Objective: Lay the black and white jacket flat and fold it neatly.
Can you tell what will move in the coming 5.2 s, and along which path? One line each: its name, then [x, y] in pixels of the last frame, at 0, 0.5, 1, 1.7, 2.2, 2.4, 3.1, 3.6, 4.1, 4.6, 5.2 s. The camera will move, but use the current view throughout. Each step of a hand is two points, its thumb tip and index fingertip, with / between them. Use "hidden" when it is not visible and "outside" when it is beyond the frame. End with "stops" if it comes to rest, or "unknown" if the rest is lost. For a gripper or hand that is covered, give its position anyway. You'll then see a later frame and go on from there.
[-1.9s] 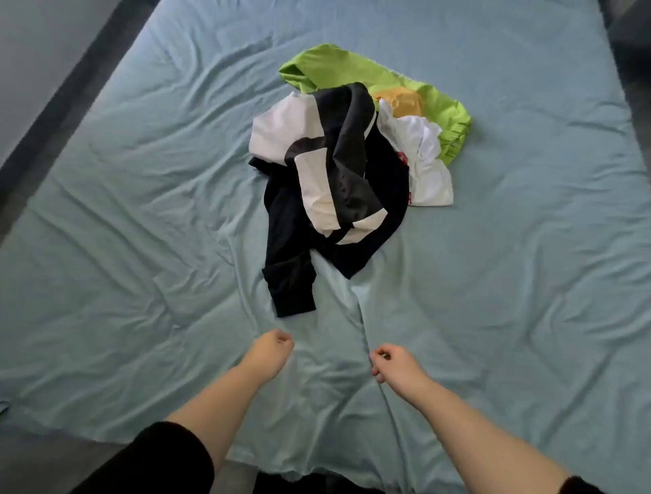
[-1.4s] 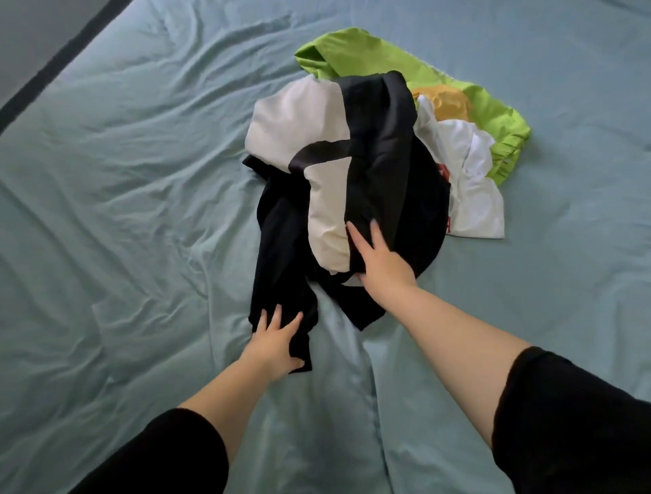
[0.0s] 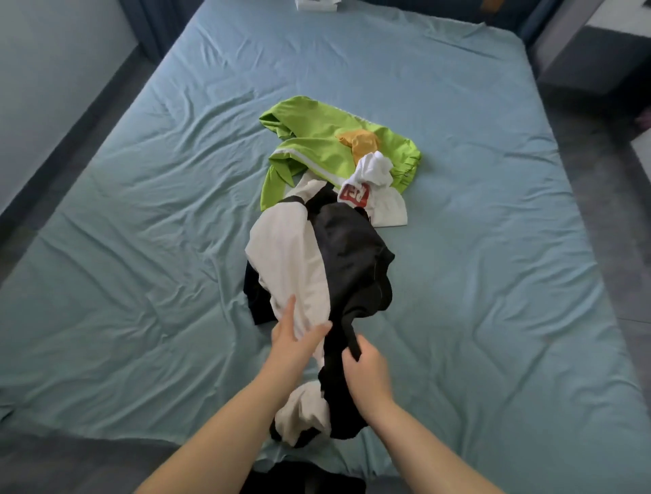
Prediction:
black and white jacket: [320, 306] [333, 329] [315, 348] [343, 370] [307, 381] [322, 385] [443, 445] [401, 351] [378, 339] [371, 332] [371, 318]
black hoodie: [258, 295] [258, 295] [258, 295] [258, 295] [258, 295] [258, 295] [258, 295] [258, 295] [258, 295] [342, 244] [341, 188]
left hand: [330, 320]/[296, 291] [329, 305]/[328, 326] [299, 305]/[299, 294] [335, 344]/[338, 331] [255, 357]/[248, 323] [259, 355]/[260, 341] [377, 306]/[363, 319] [329, 273]/[331, 280] [334, 268]/[315, 240] [322, 260]/[315, 238] [349, 175]/[336, 140]
right hand: [344, 349]/[335, 342] [400, 361]/[420, 326] [351, 305]/[342, 310] [391, 367]/[388, 311] [370, 305]/[382, 295] [411, 320]/[432, 320] [537, 398]/[538, 398] [473, 301]/[469, 308] [417, 289]/[420, 275] [345, 305]/[376, 284] [355, 299]/[376, 277]

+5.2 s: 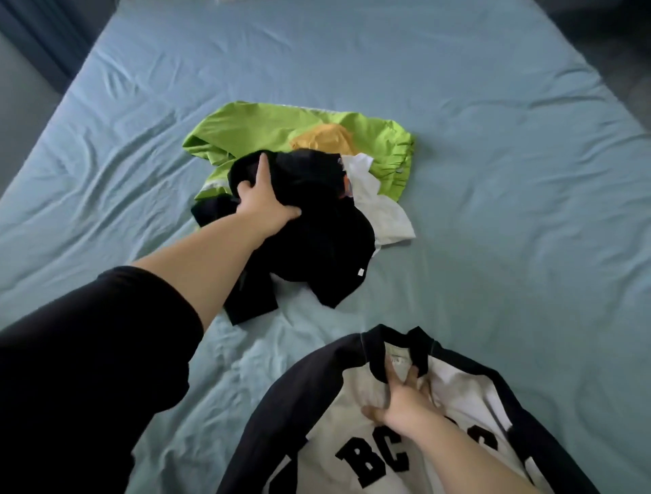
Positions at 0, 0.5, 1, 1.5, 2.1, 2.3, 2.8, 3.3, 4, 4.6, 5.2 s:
black and white jacket: [397, 438] [408, 461] [371, 364] [365, 360] [361, 388] [351, 399] [345, 392] [351, 400] [338, 440] [341, 440] [346, 437]
black hoodie: [300, 224] [273, 217] stops
left hand: [300, 207]/[263, 153] [308, 376]/[304, 383] [267, 257]/[251, 228] [347, 458]/[312, 380] outside outside outside outside outside outside outside
right hand: [362, 405]/[389, 350] [460, 369]/[476, 335] [428, 250]/[434, 218] [356, 432]/[363, 381] outside outside outside outside outside outside outside

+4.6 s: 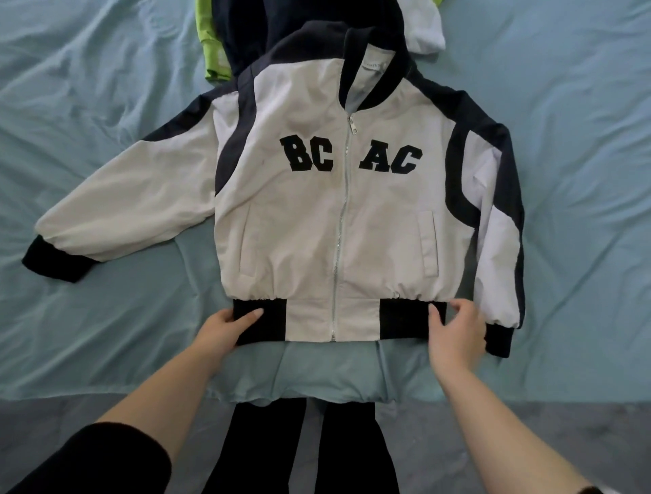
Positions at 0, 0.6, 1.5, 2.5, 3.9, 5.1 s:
black and white jacket: [344, 209] [346, 212] [348, 207] [509, 200] [365, 210] [364, 210]
left hand: [262, 312]/[256, 314] [269, 312]/[224, 287] [444, 318]/[412, 279] outside [277, 148]/[269, 140] [338, 271]/[331, 221]
right hand: [433, 307]/[447, 306] [373, 322]/[367, 286] [535, 324]/[548, 311] outside [406, 201]/[402, 199] [387, 274]/[394, 241]

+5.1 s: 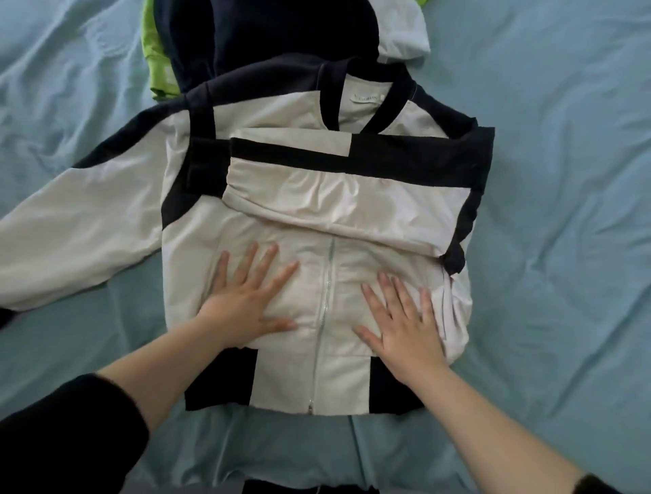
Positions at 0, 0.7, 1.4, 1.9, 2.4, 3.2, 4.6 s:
black and white jacket: [331, 244] [331, 239] [368, 285] [368, 285] [368, 285] [250, 245] [353, 286]
left hand: [298, 320]/[291, 258] [212, 365]/[201, 350] [316, 422]/[239, 366] [307, 420]/[299, 344] [36, 318]/outside outside [262, 272]/[243, 225]
right hand: [360, 323]/[371, 281] [420, 370]/[425, 364] [470, 399]/[468, 360] [376, 381]/[369, 344] [161, 317]/[156, 274] [38, 302]/[69, 264] [422, 223]/[427, 215]

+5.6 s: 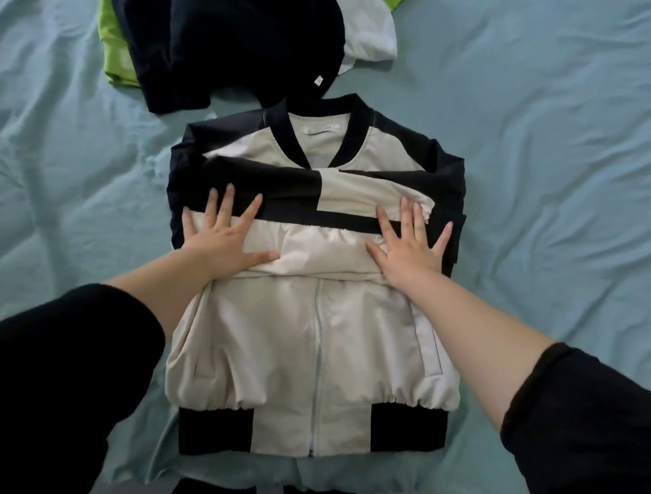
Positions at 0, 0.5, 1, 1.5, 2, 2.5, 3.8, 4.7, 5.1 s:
black and white jacket: [320, 277] [320, 277] [320, 277] [320, 277] [316, 276] [310, 333] [313, 266] [279, 258] [244, 248]
left hand: [280, 249]/[256, 191] [284, 347]/[277, 279] [294, 420]/[289, 352] [269, 452]/[283, 388] [247, 416]/[258, 396] [223, 403]/[224, 392] [254, 243]/[241, 197] [314, 198]/[313, 202] [157, 202]/[160, 200]
right hand: [369, 237]/[383, 205] [343, 319]/[361, 274] [331, 411]/[341, 355] [365, 449]/[365, 387] [404, 434]/[386, 412] [403, 397]/[408, 386] [393, 249]/[418, 212] [293, 267]/[310, 243] [136, 274]/[188, 220]

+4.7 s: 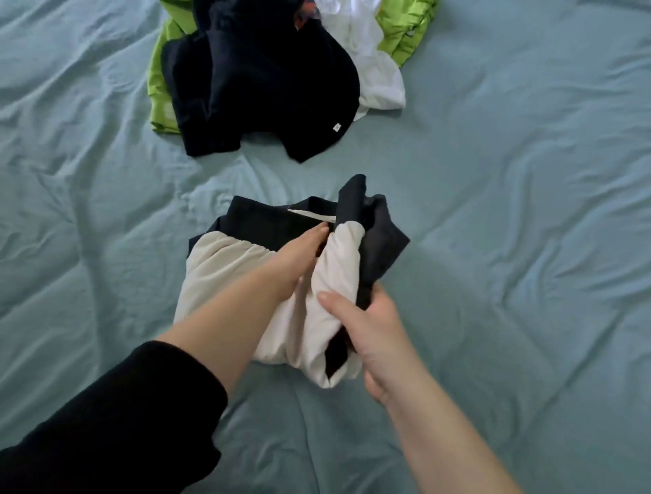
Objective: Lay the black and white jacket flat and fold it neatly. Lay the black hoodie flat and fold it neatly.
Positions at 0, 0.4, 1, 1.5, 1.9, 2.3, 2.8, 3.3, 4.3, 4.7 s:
black and white jacket: [300, 285] [267, 276] [273, 279] [288, 286] [477, 265] [472, 231] [485, 208] stops
black hoodie: [262, 76] [262, 76] [262, 76] [262, 76] [262, 76] [262, 76] [262, 76] [262, 76] [261, 192] [247, 250]
left hand: [333, 231]/[331, 233] [195, 235]/[194, 233] [204, 269]/[182, 267] [239, 272]/[232, 272] [443, 244]/[430, 241] [485, 267]/[469, 213] [318, 235]/[265, 187] [279, 215]/[209, 188] [276, 256]/[214, 246] [165, 313]/[172, 295]
right hand: [321, 296]/[335, 274] [173, 300]/[219, 251] [282, 280]/[334, 270] [314, 304]/[331, 303] [539, 291]/[544, 286] [491, 272]/[516, 240] [431, 239]/[416, 208] [288, 162]/[307, 109] [263, 311]/[265, 303] [334, 377]/[312, 355]

